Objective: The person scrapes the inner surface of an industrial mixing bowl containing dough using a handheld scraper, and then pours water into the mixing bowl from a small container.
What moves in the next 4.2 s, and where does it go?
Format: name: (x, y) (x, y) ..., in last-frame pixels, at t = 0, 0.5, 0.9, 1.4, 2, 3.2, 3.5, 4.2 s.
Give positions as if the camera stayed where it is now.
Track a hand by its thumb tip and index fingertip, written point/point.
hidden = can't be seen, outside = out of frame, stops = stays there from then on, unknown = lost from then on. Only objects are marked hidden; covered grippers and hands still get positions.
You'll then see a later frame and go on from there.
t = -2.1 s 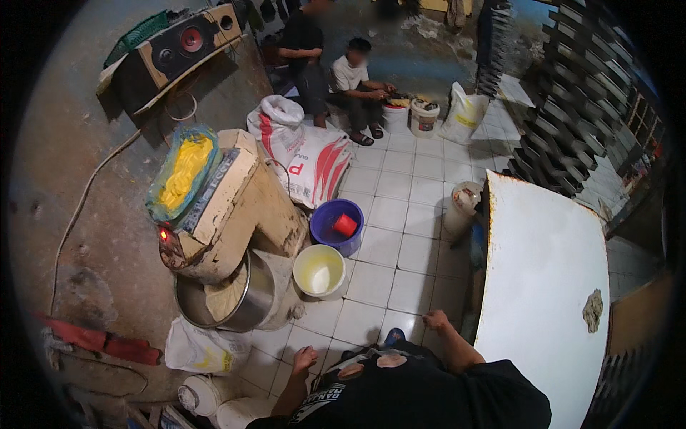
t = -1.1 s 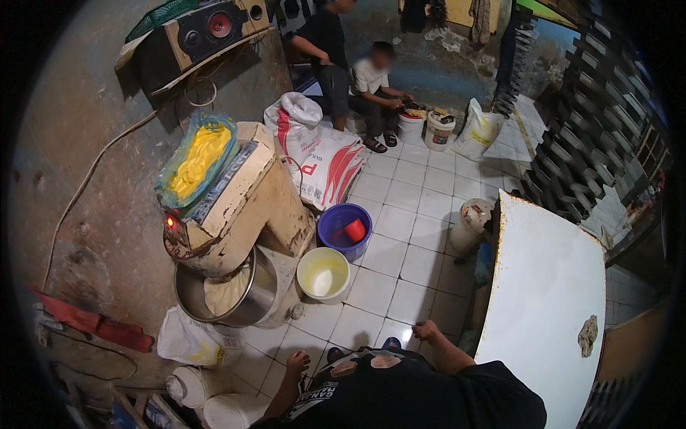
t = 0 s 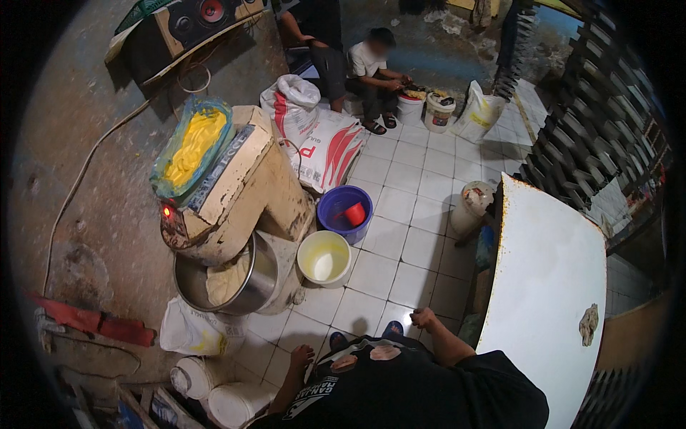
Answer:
left hand: (305, 348)/(307, 348) (310, 348)/(313, 348) (305, 349)/(308, 350) (308, 338)/(312, 340) (441, 358)/(434, 365) (413, 343)/(410, 352) (371, 373)/(376, 375) (237, 351)/(246, 349)
right hand: (408, 319)/(407, 318) (413, 318)/(413, 322) (408, 318)/(409, 317) (414, 317)/(413, 313) (415, 319)/(415, 316) (410, 309)/(410, 310) (400, 317)/(401, 318) (364, 321)/(366, 320)

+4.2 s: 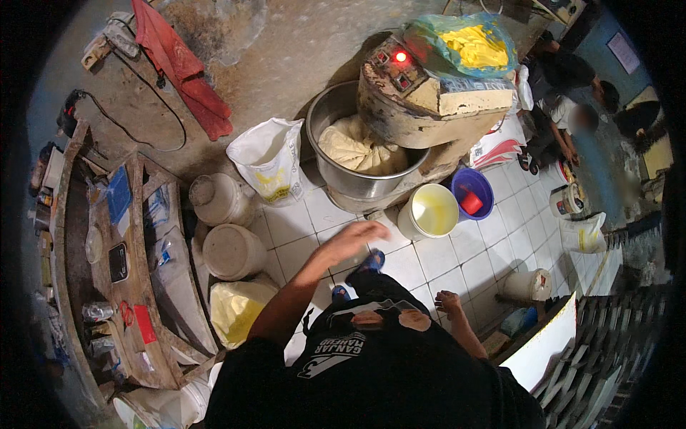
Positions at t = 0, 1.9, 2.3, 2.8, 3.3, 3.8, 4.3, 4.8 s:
left hand: (376, 238)/(381, 241) (267, 267)/(269, 272) (264, 259)/(268, 264) (268, 265)/(272, 269) (264, 259)/(266, 264) (270, 257)/(273, 261) (265, 262)/(268, 267) (268, 258)/(271, 262)
right hand: (438, 292)/(438, 292) (368, 139)/(368, 145) (369, 144)/(367, 145) (369, 141)/(370, 149) (367, 145)/(365, 149) (366, 140)/(366, 145) (367, 140)/(367, 144) (369, 145)/(369, 150)

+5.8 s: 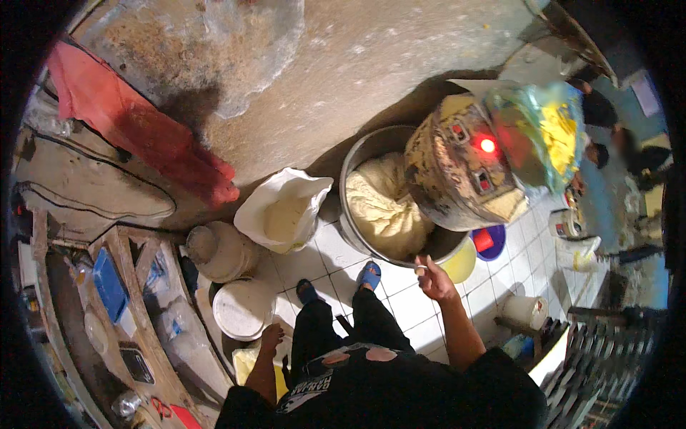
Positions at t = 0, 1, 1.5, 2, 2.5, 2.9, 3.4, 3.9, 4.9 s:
small thin scraper: (420, 268) (436, 335) (434, 345) (433, 354) (436, 345) (436, 329) (436, 306) (440, 301) (440, 298)
left hand: (277, 325)/(281, 325) (299, 350)/(300, 350) (308, 355)/(310, 354) (315, 373)/(317, 373) (307, 370)/(306, 368) (301, 333)/(302, 333) (309, 271)/(310, 272) (311, 280)/(312, 281) (312, 299)/(313, 300)
right hand: (432, 258)/(419, 261) (436, 333)/(433, 334) (444, 344)/(439, 344) (432, 353)/(430, 352) (436, 343)/(432, 343) (435, 328)/(433, 330) (436, 305)/(435, 304) (442, 301)/(438, 304) (439, 299)/(436, 301)

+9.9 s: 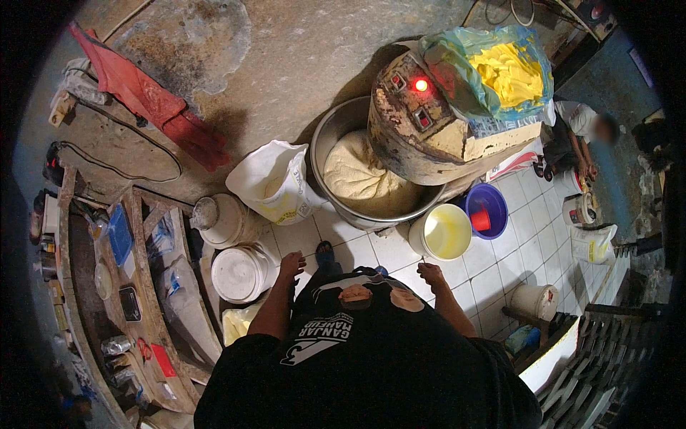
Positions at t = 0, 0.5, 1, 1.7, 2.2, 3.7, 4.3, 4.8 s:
left hand: (300, 252)/(302, 255) (301, 255)/(302, 257) (300, 255)/(303, 258) (301, 256)/(302, 258) (301, 256)/(302, 258) (302, 259)/(304, 261) (300, 269)/(303, 270) (309, 280)/(310, 279)
right hand: (419, 264)/(417, 267) (418, 266)/(417, 269) (419, 266)/(417, 269) (418, 266)/(417, 269) (419, 266)/(418, 269) (418, 267)/(417, 270) (417, 266)/(417, 267) (428, 277)/(425, 279)

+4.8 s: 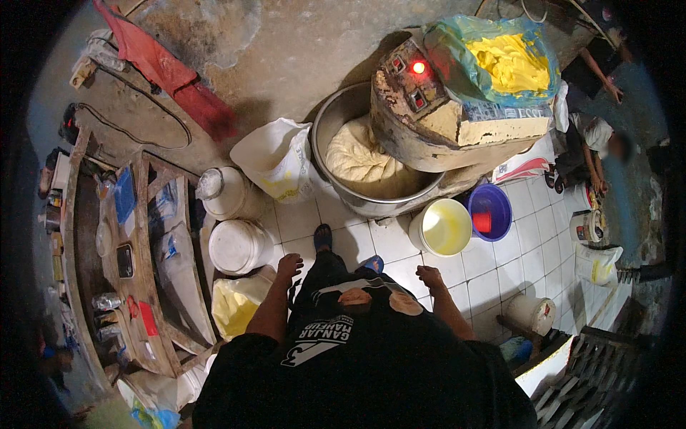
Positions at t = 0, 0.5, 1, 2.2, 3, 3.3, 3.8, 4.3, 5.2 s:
small thin scraper: (421, 264) (407, 264) (399, 269) (394, 320) (412, 302) (427, 306) (439, 288) (419, 272) (357, 187)
left hand: (298, 255)/(300, 255) (285, 277)/(286, 272) (277, 260)/(279, 258) (277, 265)/(280, 265) (284, 264)/(286, 265) (308, 260)/(309, 261) (308, 290)/(310, 289) (293, 313)/(295, 311) (251, 277)/(255, 278)
right hand: (419, 268)/(416, 270) (405, 264)/(404, 266) (399, 270)/(397, 273) (393, 320)/(392, 321) (410, 302)/(409, 304) (427, 307)/(425, 308) (438, 290)/(438, 291) (416, 274)/(417, 274) (353, 196)/(362, 183)

